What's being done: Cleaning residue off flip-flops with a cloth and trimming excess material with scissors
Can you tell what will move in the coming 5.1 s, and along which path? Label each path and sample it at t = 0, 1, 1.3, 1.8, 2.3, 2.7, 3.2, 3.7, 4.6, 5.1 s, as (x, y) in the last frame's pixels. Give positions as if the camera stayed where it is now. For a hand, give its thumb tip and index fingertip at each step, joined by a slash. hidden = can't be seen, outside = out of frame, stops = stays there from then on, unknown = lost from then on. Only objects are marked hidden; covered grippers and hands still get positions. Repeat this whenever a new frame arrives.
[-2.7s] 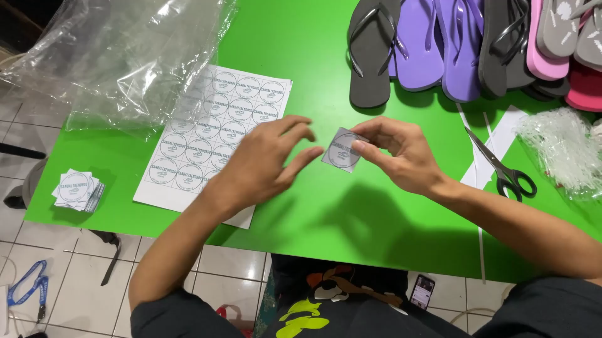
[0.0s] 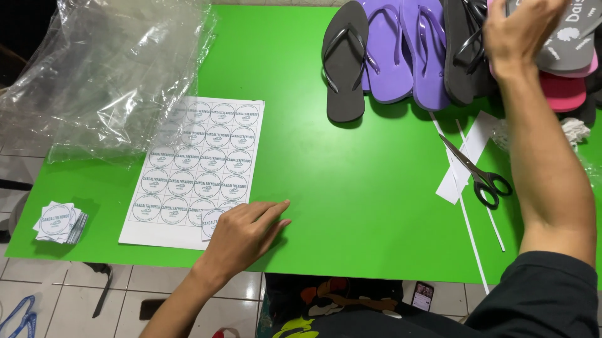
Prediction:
plain black flip-flop: (344, 62) (347, 62) (326, 107) (317, 216) (303, 199) stops
black flip-flop with small white sticker: (464, 47) (438, 91) (431, 179) (375, 204) stops
crumpled white cloth: (575, 131) (575, 131) (575, 131) (575, 131) (575, 131) (566, 141) (572, 121) (372, 156) (348, 168) (372, 153)
left hand: (286, 223)/(287, 205) (365, 61)/(372, 48) (339, 104)/(347, 98) (340, 221)/(346, 205) (349, 215)/(344, 175) (365, 218)/(373, 178) (390, 227)/(401, 175) (381, 235)/(388, 205) (379, 235)/(389, 205) (376, 237)/(385, 200)
right hand: outside (457, 87)/(441, 79) (436, 166)/(415, 173) (359, 200)/(352, 201) (567, 118)/(554, 109) (556, 152)/(568, 137) (569, 125)/(589, 110) (381, 152)/(371, 147) (352, 166)/(348, 176) (378, 158)/(371, 158)

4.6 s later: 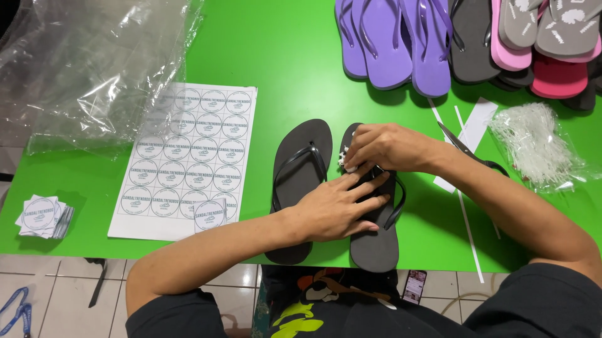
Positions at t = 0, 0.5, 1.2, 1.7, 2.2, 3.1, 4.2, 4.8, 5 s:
crumpled white cloth: (348, 159) (372, 143) (381, 146) (385, 150) (358, 172) (389, 145) (396, 198) (388, 234) (374, 192)
left hand: (380, 228)/(391, 197) (377, 229)/(386, 192) (380, 231)/(362, 177) (380, 225)/(364, 177) (378, 223)/(363, 178) (380, 227)/(352, 177) (372, 244)/(379, 155) (373, 249)/(358, 162) (374, 251)/(360, 165)
right hand: (352, 157)/(347, 167) (379, 148)/(372, 148) (381, 156)/(380, 151) (386, 159)/(379, 152) (358, 178)/(363, 172) (391, 143)/(387, 140) (387, 197)/(388, 192) (395, 240)/(391, 239) (383, 206)/(379, 199)

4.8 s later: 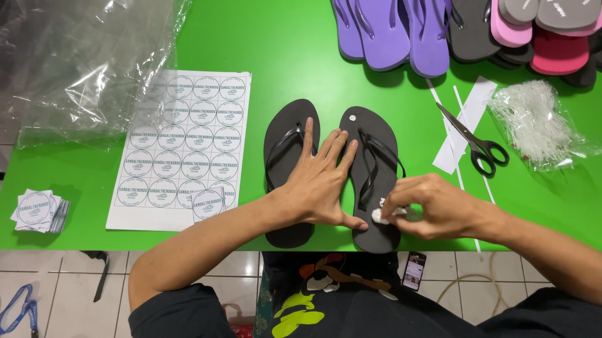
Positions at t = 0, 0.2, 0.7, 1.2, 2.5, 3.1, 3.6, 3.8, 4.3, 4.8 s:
crumpled white cloth: (386, 213) (371, 171) (372, 148) (387, 189) (376, 199) (370, 200) (365, 207) (374, 254) (390, 276) (401, 210)
left hand: (371, 230)/(354, 143) (372, 232)/(357, 146) (372, 232)/(356, 146) (372, 231)/(355, 146) (372, 232)/(355, 147) (371, 232)/(356, 145) (366, 242)/(356, 146) (371, 230)/(355, 146) (372, 184)/(358, 140) (375, 181)/(398, 153)
right hand: (393, 221)/(389, 220) (381, 187)/(376, 181) (378, 156)/(374, 155) (384, 200)/(378, 192) (379, 210)/(379, 200) (379, 206)/(373, 204) (375, 217)/(370, 210) (381, 258)/(373, 257) (395, 273)/(391, 278) (408, 217)/(390, 164)

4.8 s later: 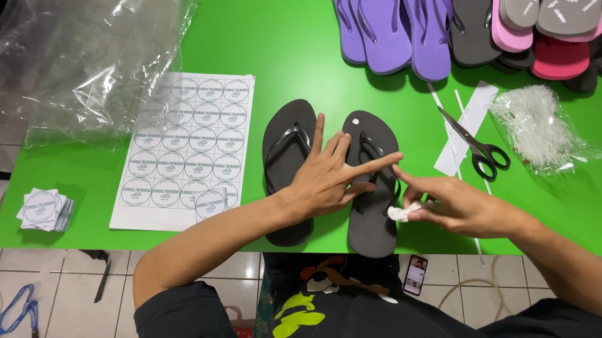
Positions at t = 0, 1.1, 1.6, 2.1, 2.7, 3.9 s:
black flip-flop with small white sticker: (372, 184) (372, 183) (378, 174) (378, 167) (366, 169) (363, 168)
crumpled white cloth: (403, 212) (379, 122) (415, 123) (394, 153) (377, 105) (345, 130)
left hand: (377, 183)/(399, 155) (366, 188)/(365, 164) (370, 179)/(357, 162) (359, 195)/(371, 148) (363, 164)/(362, 121) (359, 169)/(359, 118)
right hand: (410, 218)/(391, 166) (384, 122)/(372, 116) (412, 120)/(409, 113) (392, 154)/(388, 134) (381, 99)/(368, 101) (356, 141)/(337, 144)

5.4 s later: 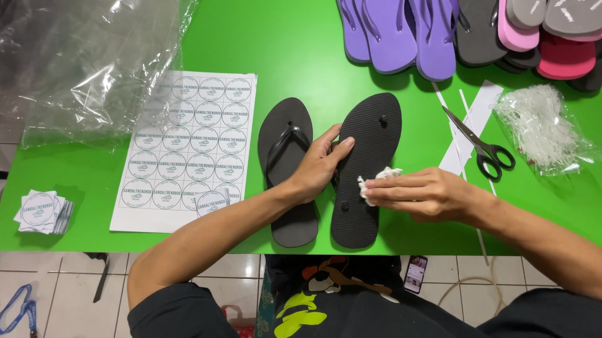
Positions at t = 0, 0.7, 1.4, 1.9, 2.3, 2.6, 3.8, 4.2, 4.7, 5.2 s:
plain black flip-flop: (288, 172) (288, 172) (288, 172) (291, 172) (313, 191) (317, 193) (332, 205) (335, 203) (325, 198) (325, 195)
black flip-flop with small white sticker: (362, 171) (364, 169) (380, 178) (381, 178) (388, 160) (390, 158) (408, 139) stops
crumpled white cloth: (375, 185) (381, 231) (441, 157) (408, 172) (378, 176) (378, 169) (343, 141) (337, 137) (331, 135) (359, 168)
left hand: (350, 138)/(359, 123) (353, 137)/(363, 122) (369, 158)/(367, 128) (295, 116)/(289, 91) (313, 135)/(318, 118) (314, 137)/(319, 117) (328, 150)/(328, 119) (326, 148)/(324, 108) (319, 151)/(324, 127) (319, 152)/(332, 108)
right hand: (397, 200)/(374, 203) (397, 255)/(387, 258) (454, 166)/(448, 146) (410, 189)/(401, 161) (399, 183)/(376, 174) (391, 169)/(373, 166) (352, 137)/(340, 133) (348, 138)/(335, 132) (342, 139)/(334, 137) (363, 170)/(359, 172)

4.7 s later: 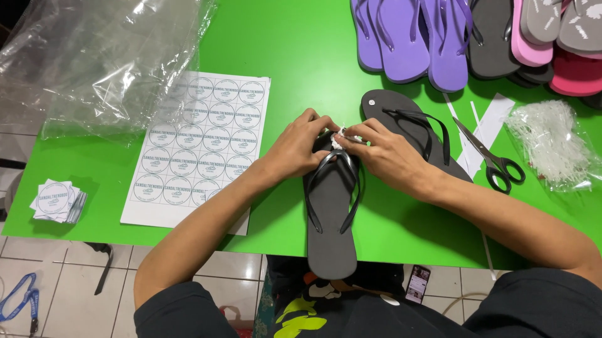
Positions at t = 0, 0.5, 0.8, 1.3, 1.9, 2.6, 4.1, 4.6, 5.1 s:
plain black flip-flop: (332, 202) (332, 199) (332, 200) (346, 201) (336, 199) (352, 202) (343, 198) stops
crumpled white cloth: (340, 140) (367, 173) (349, 139) (328, 145) (368, 167) (313, 151) (343, 222) (332, 197) (341, 184)
left hand: (328, 155)/(334, 132) (328, 156)/(343, 113) (328, 157)/(329, 110) (327, 156)/(330, 115) (331, 155)/(342, 128) (313, 138)/(329, 118) (329, 143)/(341, 124) stops
right hand: (351, 145)/(344, 142) (371, 176)/(367, 177) (350, 141)/(348, 128) (327, 146)/(325, 145) (366, 172)/(362, 171) (323, 151)/(321, 152) (350, 221)/(348, 225) (346, 198)/(339, 199) (350, 190)/(347, 186)

